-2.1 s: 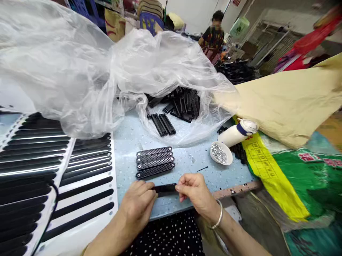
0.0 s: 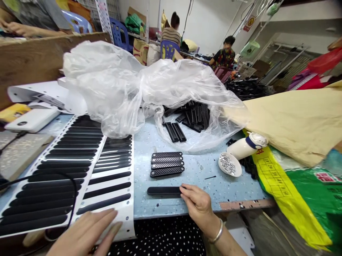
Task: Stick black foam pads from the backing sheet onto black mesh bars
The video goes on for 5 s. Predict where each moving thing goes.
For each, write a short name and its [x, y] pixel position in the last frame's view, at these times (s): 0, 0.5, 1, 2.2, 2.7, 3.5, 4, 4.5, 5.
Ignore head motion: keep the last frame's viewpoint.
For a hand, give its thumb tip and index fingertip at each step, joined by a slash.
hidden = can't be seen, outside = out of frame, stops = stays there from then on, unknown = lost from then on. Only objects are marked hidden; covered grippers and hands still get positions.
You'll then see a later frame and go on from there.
black foam pad: [104, 203] [104, 203] [104, 203] [105, 219] [156, 160] [164, 188] [182, 170] [179, 167] [177, 174]
white backing sheet with pads: [108, 181] [108, 181] [111, 185] [103, 198] [105, 201] [113, 168] stops
right hand: [185, 193]/[178, 189] [185, 195]/[183, 188] [186, 194]/[183, 196] [96, 227]/[83, 234] [147, 170]/[150, 162] [174, 192]/[173, 184] [190, 173]/[187, 170] [184, 167]/[181, 166] [183, 174]/[180, 170]

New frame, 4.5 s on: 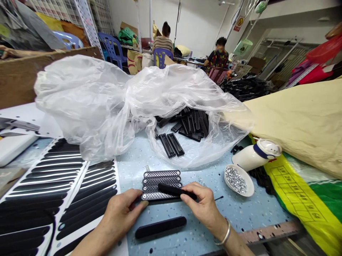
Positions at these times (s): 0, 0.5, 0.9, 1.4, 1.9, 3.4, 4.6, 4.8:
black mesh bar: [162, 197] [162, 204] [160, 208] stops
black foam pad: [178, 191] [175, 202] [163, 204] [161, 204] [160, 204] stops
left hand: [145, 201]/[146, 199] [140, 211]/[147, 197] [140, 211]/[146, 208] [140, 211]/[146, 208] [139, 211]/[146, 208] [141, 210]/[146, 209] stops
right hand: [183, 194]/[180, 192] [183, 205]/[178, 200] [173, 205]/[168, 200] [172, 205]/[167, 199] stops

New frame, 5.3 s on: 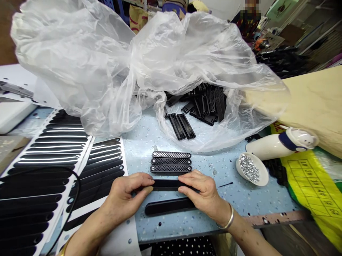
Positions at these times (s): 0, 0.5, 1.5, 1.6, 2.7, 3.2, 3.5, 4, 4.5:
black mesh bar: [168, 187] [169, 186] [170, 194] [170, 194] [170, 194] [168, 194] stops
black foam pad: [168, 183] [169, 183] [170, 191] [170, 191] [170, 191] [168, 191] [167, 194] stops
black foam pad: [84, 218] [84, 218] [84, 218] outside [200, 172] [189, 183] [188, 188] [173, 187] [190, 172]
white backing sheet with pads: [97, 189] [97, 189] [101, 211] [102, 221] [95, 194] stops
left hand: [150, 185]/[156, 185] [150, 185]/[156, 185] outside outside unknown
right hand: [180, 187]/[176, 180] [181, 190]/[178, 180] outside/[82, 255] outside [203, 181]/[198, 173] [188, 185]/[186, 192] [185, 191]/[184, 190] [186, 191]/[180, 185] [193, 175]/[191, 172]

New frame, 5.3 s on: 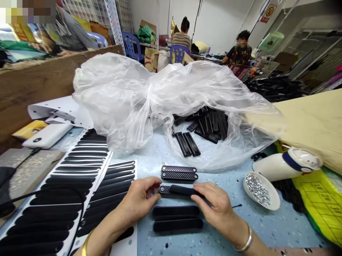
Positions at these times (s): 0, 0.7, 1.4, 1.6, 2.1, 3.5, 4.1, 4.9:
black foam pad: [189, 192] [176, 191] [175, 191] [175, 190] [175, 191] [177, 189] [176, 190] [178, 195]
white backing sheet with pads: [108, 205] [108, 205] [108, 205] [108, 205] [108, 205] [108, 205] [108, 205] [102, 233]
left hand: [157, 195]/[164, 189] [160, 193]/[163, 194] [160, 193]/[163, 194] [160, 193]/[164, 194] [159, 192]/[164, 190] [160, 191]/[164, 192] [160, 194]/[165, 187] outside
right hand: [195, 195]/[192, 190] [185, 193]/[181, 190] [183, 192]/[180, 191] [183, 191]/[180, 192] [182, 191]/[181, 191] [193, 188]/[189, 183] [199, 188]/[194, 191] outside

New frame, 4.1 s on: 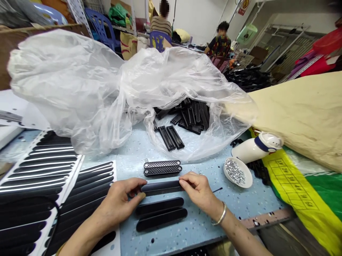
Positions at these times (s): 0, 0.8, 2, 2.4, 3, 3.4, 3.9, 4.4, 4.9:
black mesh bar: [162, 171] [162, 171] [162, 171] [162, 171] [162, 171] [162, 174] [163, 181] [161, 184] [160, 184]
black foam pad: hidden outside [160, 186] [139, 241] [179, 175] [174, 171] [166, 178] [161, 181] [160, 180]
white backing sheet with pads: [85, 206] [73, 252] hidden [86, 213] stops
left hand: [143, 194]/[148, 186] outside unknown
right hand: [183, 181]/[179, 185] outside [148, 212]/[148, 196] outside/[133, 240] [185, 179]/[182, 176] [180, 172]/[178, 170] [174, 179]/[171, 175] [169, 180]/[166, 176] [168, 179]/[165, 177]

